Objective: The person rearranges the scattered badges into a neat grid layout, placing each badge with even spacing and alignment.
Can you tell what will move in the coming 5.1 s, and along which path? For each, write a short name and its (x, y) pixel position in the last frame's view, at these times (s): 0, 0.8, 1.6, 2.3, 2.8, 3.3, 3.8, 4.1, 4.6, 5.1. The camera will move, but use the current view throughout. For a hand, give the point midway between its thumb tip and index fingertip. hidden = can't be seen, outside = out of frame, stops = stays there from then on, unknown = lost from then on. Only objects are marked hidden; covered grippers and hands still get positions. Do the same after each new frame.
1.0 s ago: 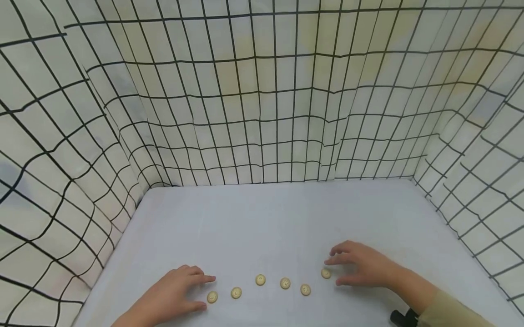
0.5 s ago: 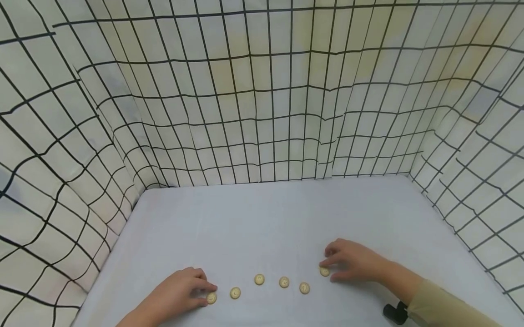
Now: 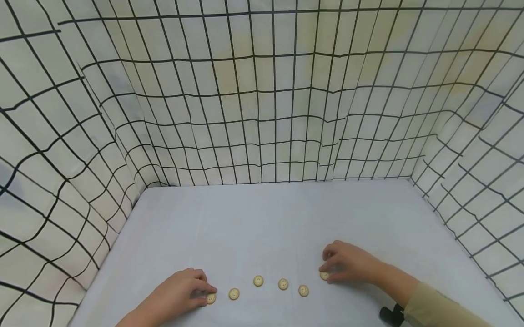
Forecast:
round cream badge: (324, 275) (320, 265) (287, 225) (275, 208) stops
right hand: (312, 275) (309, 265) (276, 227) (264, 209) (263, 206) (268, 208) (278, 236) (288, 268) (292, 291) (292, 291)

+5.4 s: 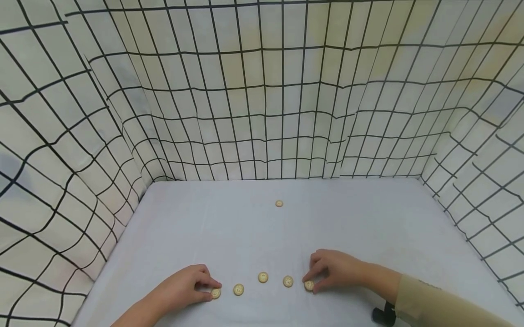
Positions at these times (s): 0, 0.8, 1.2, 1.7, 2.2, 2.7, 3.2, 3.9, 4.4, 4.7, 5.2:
round cream badge: (309, 285) (309, 240) (306, 216) (300, 202) stops
right hand: (297, 285) (297, 241) (295, 217) (290, 202) (290, 202) (290, 205) (285, 231) (279, 274) (277, 280) (278, 281) (279, 275)

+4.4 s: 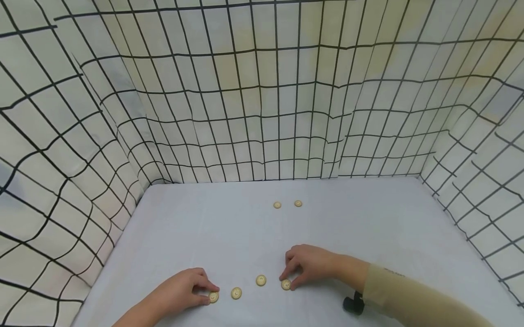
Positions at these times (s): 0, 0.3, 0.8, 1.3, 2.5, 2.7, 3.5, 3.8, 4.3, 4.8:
round cream badge: (286, 284) (286, 285) (288, 278) (297, 253) (319, 202) stops
right hand: (275, 283) (276, 284) (276, 277) (287, 253) (309, 203) (309, 202) (309, 204) (304, 208) (279, 235) (258, 270)

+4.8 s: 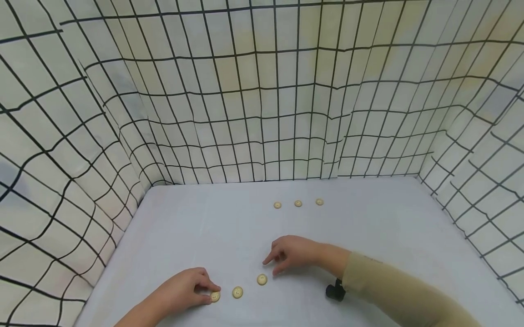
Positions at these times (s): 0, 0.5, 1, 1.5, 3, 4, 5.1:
round cream badge: (262, 280) (262, 279) (261, 279) (261, 279) (300, 235) (324, 214) (324, 214)
right hand: (259, 269) (251, 278) (251, 279) (252, 280) (290, 236) (314, 215) (308, 216)

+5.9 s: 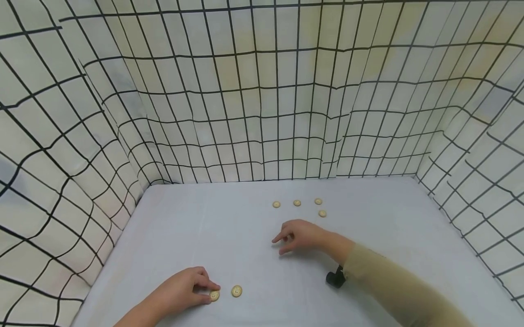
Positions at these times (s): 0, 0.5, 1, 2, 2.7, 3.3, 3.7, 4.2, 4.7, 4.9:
round cream badge: (237, 291) (237, 291) (236, 291) (245, 280) (278, 247) (299, 221) (300, 214) stops
right hand: (266, 248) (239, 276) (226, 288) (236, 281) (268, 248) (289, 221) (290, 214) (288, 215) (293, 210) (300, 208)

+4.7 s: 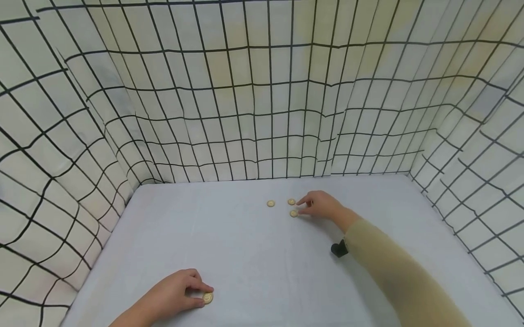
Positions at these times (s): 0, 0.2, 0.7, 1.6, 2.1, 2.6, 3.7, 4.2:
round cream badge: (208, 297) (208, 298) (208, 298) (208, 297) (214, 287) (238, 243) (270, 215) (271, 214)
left hand: (201, 297) (201, 298) (201, 299) (202, 298) (208, 286) (228, 243) (261, 214) (262, 214)
right hand: (287, 209) (294, 207) (306, 211) stops

